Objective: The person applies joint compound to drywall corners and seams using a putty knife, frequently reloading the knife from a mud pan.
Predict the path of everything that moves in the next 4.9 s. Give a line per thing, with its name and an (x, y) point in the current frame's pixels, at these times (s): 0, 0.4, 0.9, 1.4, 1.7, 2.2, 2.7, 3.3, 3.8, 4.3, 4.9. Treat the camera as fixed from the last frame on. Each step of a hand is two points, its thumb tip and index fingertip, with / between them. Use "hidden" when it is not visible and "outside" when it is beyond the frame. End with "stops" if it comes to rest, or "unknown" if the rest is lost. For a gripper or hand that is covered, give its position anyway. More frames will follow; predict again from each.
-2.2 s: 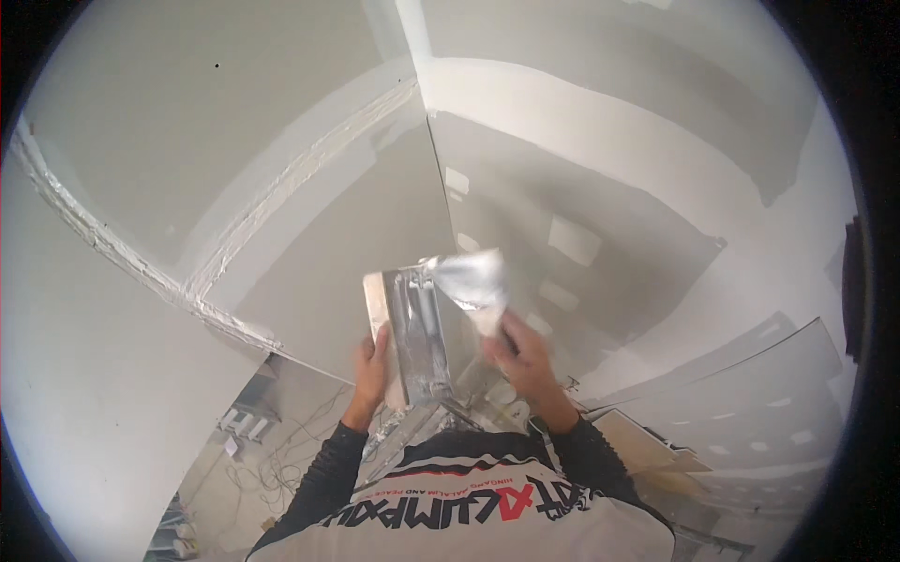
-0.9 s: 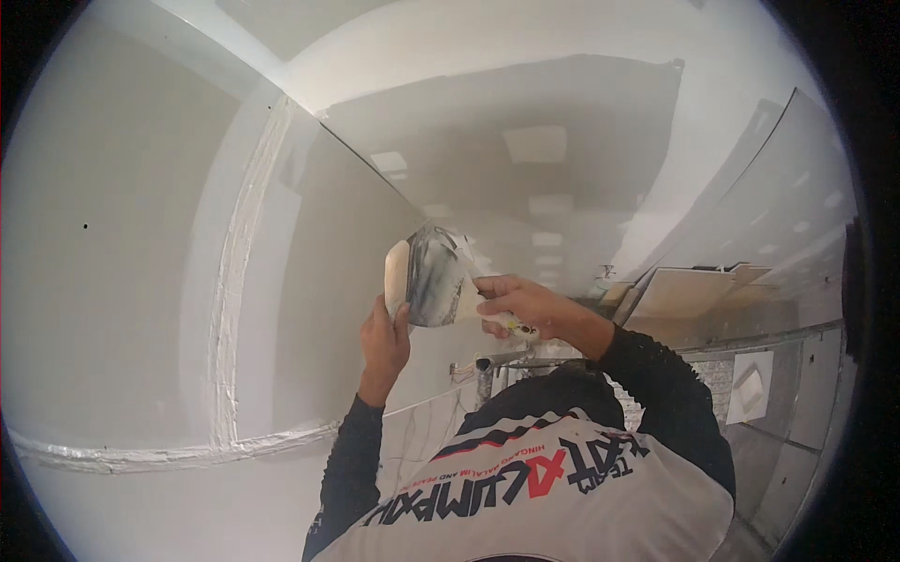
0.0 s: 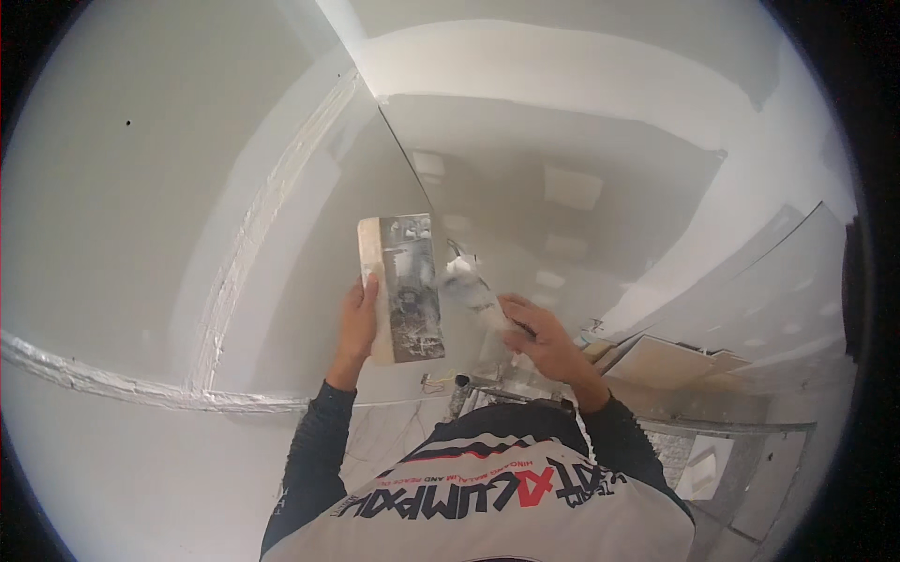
wide metal skimming blade with wooden grip: (401, 288) (437, 289) (431, 268) (475, 267) (404, 283) (375, 382) (370, 399) (422, 368) (560, 374) (637, 382) (683, 431)
putty knife with white handle: (478, 301) (517, 258) (505, 341) (509, 310) (501, 285) (401, 123) (381, 121) (581, 385) (587, 540) (592, 543) (653, 511)
left hand: (371, 272)/(380, 269) (406, 273)/(429, 273) (413, 283)/(401, 271) (460, 298)/(449, 276) (391, 304)/(381, 293) (364, 389)/(359, 389) (360, 401)/(359, 396) (412, 357)/(413, 354) (553, 359)/(556, 362) (638, 372)/(635, 369) (690, 421)/(684, 423)
right hand: (506, 328)/(491, 292) (546, 301)/(521, 263) (533, 351)/(517, 338) (527, 325)/(508, 312) (527, 300)/(508, 286) (387, 153)/(398, 127) (380, 145)/(391, 123) (577, 396)/(581, 383) (582, 525)/(580, 528) (595, 535)/(599, 534) (652, 509)/(653, 507)

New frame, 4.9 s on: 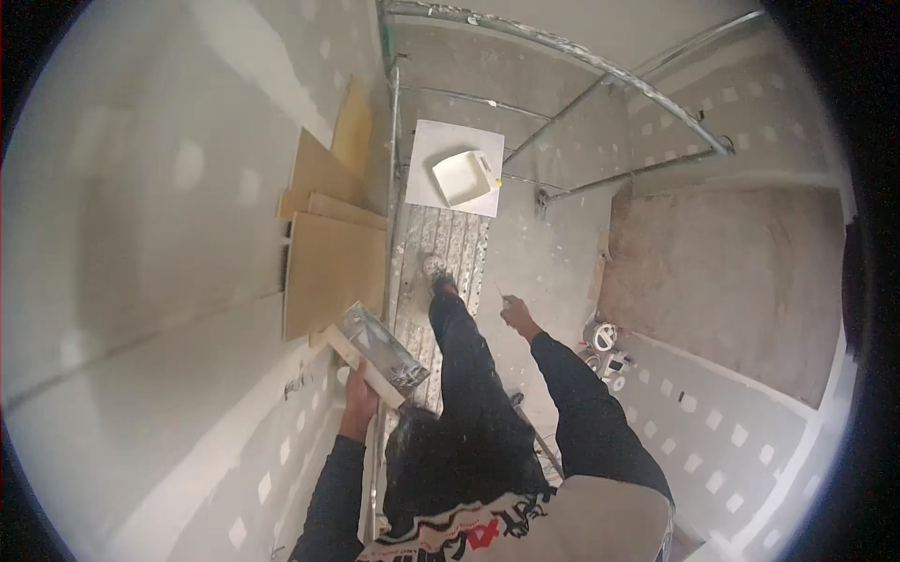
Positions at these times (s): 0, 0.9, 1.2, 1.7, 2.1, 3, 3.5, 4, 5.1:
wide metal skimming blade with wooden grip: (375, 355) (428, 250) (432, 257) (431, 250) (428, 259) (434, 216) (469, 140) (364, 131) (188, 393)
putty knife with white handle: (505, 302) (465, 167) (458, 166) (469, 171) (471, 175) (488, 182) (488, 153) (408, 141) (173, 361)
left hand: (360, 355)/(366, 346) (415, 246)/(413, 251) (420, 252)/(418, 255) (427, 242)/(425, 245) (420, 252)/(415, 258) (422, 208)/(418, 211) (454, 129)/(462, 137) (331, 130)/(347, 126) (168, 415)/(177, 379)
right hand: (501, 310)/(500, 298) (470, 178)/(468, 175) (465, 171)/(464, 169) (473, 180)/(475, 176) (465, 185)/(466, 177) (492, 196)/(488, 181) (527, 183)/(506, 154) (469, 173)/(427, 143) (211, 370)/(183, 326)

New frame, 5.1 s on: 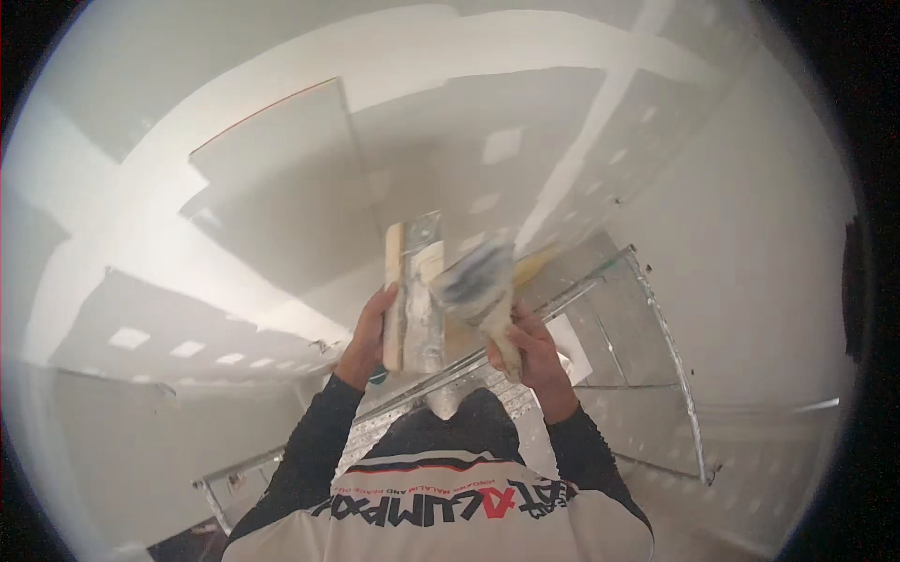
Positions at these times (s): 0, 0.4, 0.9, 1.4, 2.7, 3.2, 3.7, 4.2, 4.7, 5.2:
wide metal skimming blade with wooden grip: (415, 292) (336, 304) (316, 335) (311, 378) (310, 384) (318, 404) (327, 407) (296, 484) (256, 503) (242, 512)
putty knife with white handle: (485, 295) (476, 289) (359, 298) (321, 358) (309, 360) (322, 315) (303, 381) (291, 349) (278, 408) (249, 474)
left hand: (394, 282)/(412, 279) (308, 309)/(316, 293) (308, 357)/(298, 346) (285, 395)/(295, 375) (283, 404)/(299, 379) (291, 429)/(302, 406) (302, 425)/(313, 402) (280, 502)/(285, 474) (247, 527)/(246, 507) (242, 525)/(242, 519)
right hand: (513, 322)/(501, 294) (495, 314)/(485, 294) (386, 307)/(375, 301) (364, 331)/(331, 345) (337, 346)/(308, 355) (346, 316)/(324, 312) (335, 375)/(304, 375) (317, 366)/(294, 365) (298, 401)/(289, 407) (262, 470)/(263, 474)

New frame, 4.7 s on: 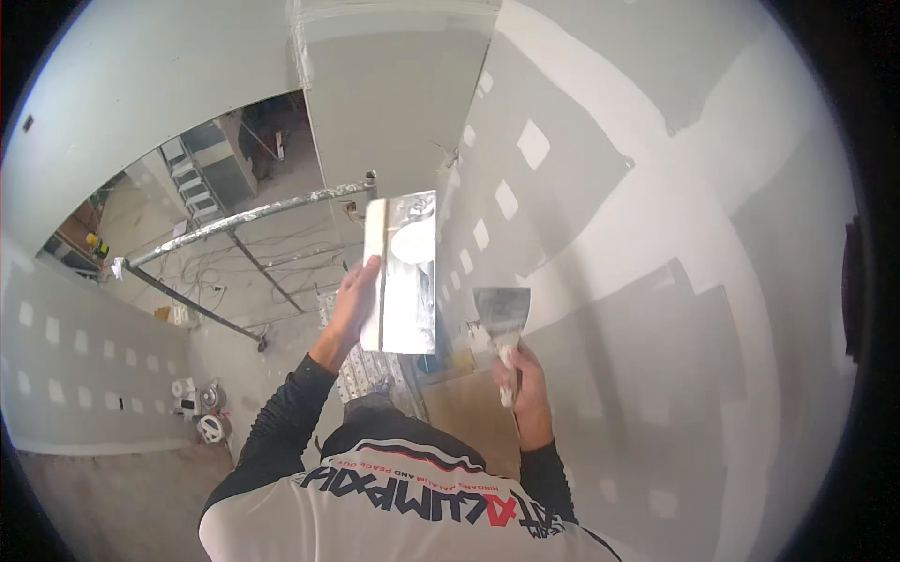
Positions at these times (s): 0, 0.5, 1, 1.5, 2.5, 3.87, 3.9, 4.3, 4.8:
wide metal skimming blade with wooden grip: (401, 274) (392, 254) (384, 247) (320, 215) (325, 173) (313, 110) (311, 109) (313, 111) (320, 116)
putty knife with white handle: (502, 326) (435, 276) (459, 202) (428, 237) (369, 178) (495, 54) (495, 54) (491, 73) (470, 65)
left hand: (376, 256)/(393, 258) (380, 252)/(378, 248) (356, 236)/(367, 236) (300, 201)/(323, 209) (302, 162)/(311, 164) (308, 92)/(325, 104) (308, 92)/(325, 104) (308, 94)/(325, 107) (313, 101)/(328, 113)
right hand: (511, 350)/(500, 336) (443, 295)/(433, 291) (454, 224)/(450, 213) (450, 260)/(436, 232) (387, 186)/(375, 182) (482, 58)/(501, 57) (483, 58)/(503, 57) (482, 77)/(495, 77) (456, 72)/(472, 70)

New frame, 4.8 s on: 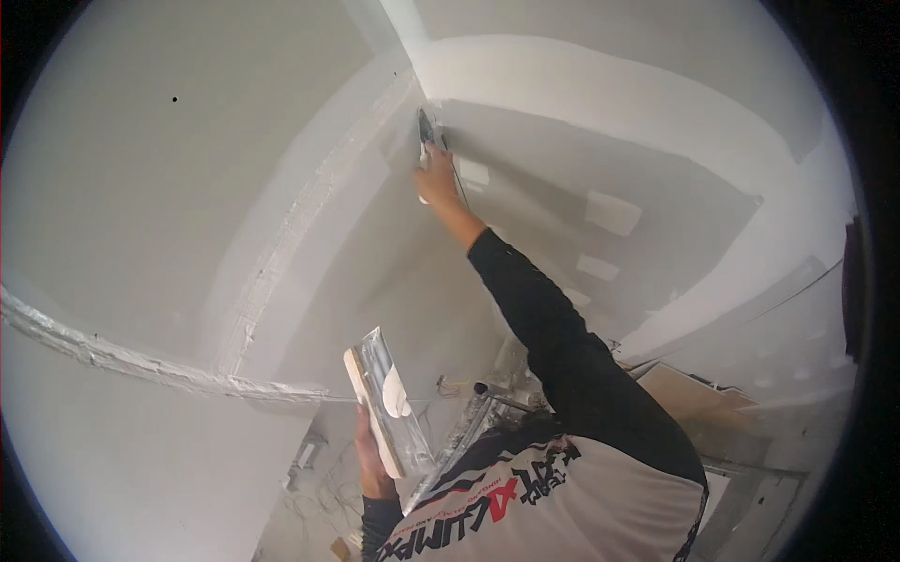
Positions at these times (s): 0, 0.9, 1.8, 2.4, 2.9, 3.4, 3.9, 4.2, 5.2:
wide metal skimming blade with wooden grip: (387, 402) (391, 320) (335, 355) (330, 378) (356, 339) (383, 295) (404, 324) (404, 315) (408, 302)
putty knife with white handle: (426, 140) (451, 329) (399, 139) (392, 125) (443, 267) (451, 312) (445, 264) (428, 305) (471, 318)
left hand: (360, 399)/(383, 384) (362, 328)/(369, 313) (306, 352)/(330, 334) (302, 377)/(326, 364) (330, 347)/(342, 333) (368, 310)/(362, 290) (376, 322)/(383, 308) (377, 309)/(406, 301) (376, 301)/(386, 288)
right hand: (424, 166)/(433, 143) (482, 341)/(463, 322) (401, 168)/(408, 137) (382, 150)/(394, 126) (474, 292)/(461, 268) (475, 337)/(462, 317) (478, 303)/(463, 273) (488, 330)/(448, 319) (504, 339)/(486, 321)

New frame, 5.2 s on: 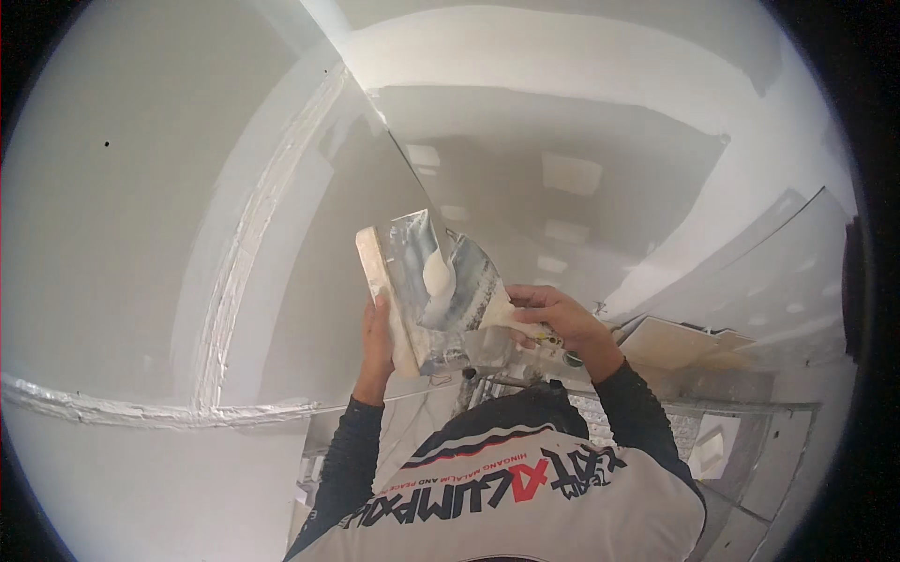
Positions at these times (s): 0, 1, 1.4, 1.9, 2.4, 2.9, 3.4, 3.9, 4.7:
wide metal skimming blade with wooden grip: (409, 292) (347, 359) (338, 394) (333, 380) (356, 366) (421, 310) (383, 288) (381, 282) (408, 317)
putty knife with white handle: (480, 295) (398, 143) (389, 135) (400, 147) (407, 184) (444, 309) (517, 304) (462, 296) (477, 288)
left hand: (377, 293)/(384, 281) (315, 350)/(341, 337) (310, 388)/(333, 375) (309, 380)/(330, 364) (334, 364)/(355, 349) (390, 304)/(415, 296) (356, 299)/(362, 286) (369, 299)/(364, 281) (382, 315)/(404, 302)
right hand: (517, 311)/(494, 297) (397, 174)/(403, 144) (379, 163)/(393, 138) (407, 178)/(407, 153) (418, 197)/(413, 178) (497, 333)/(461, 320) (533, 328)/(526, 301) (486, 320)/(475, 299) (525, 298)/(492, 289)

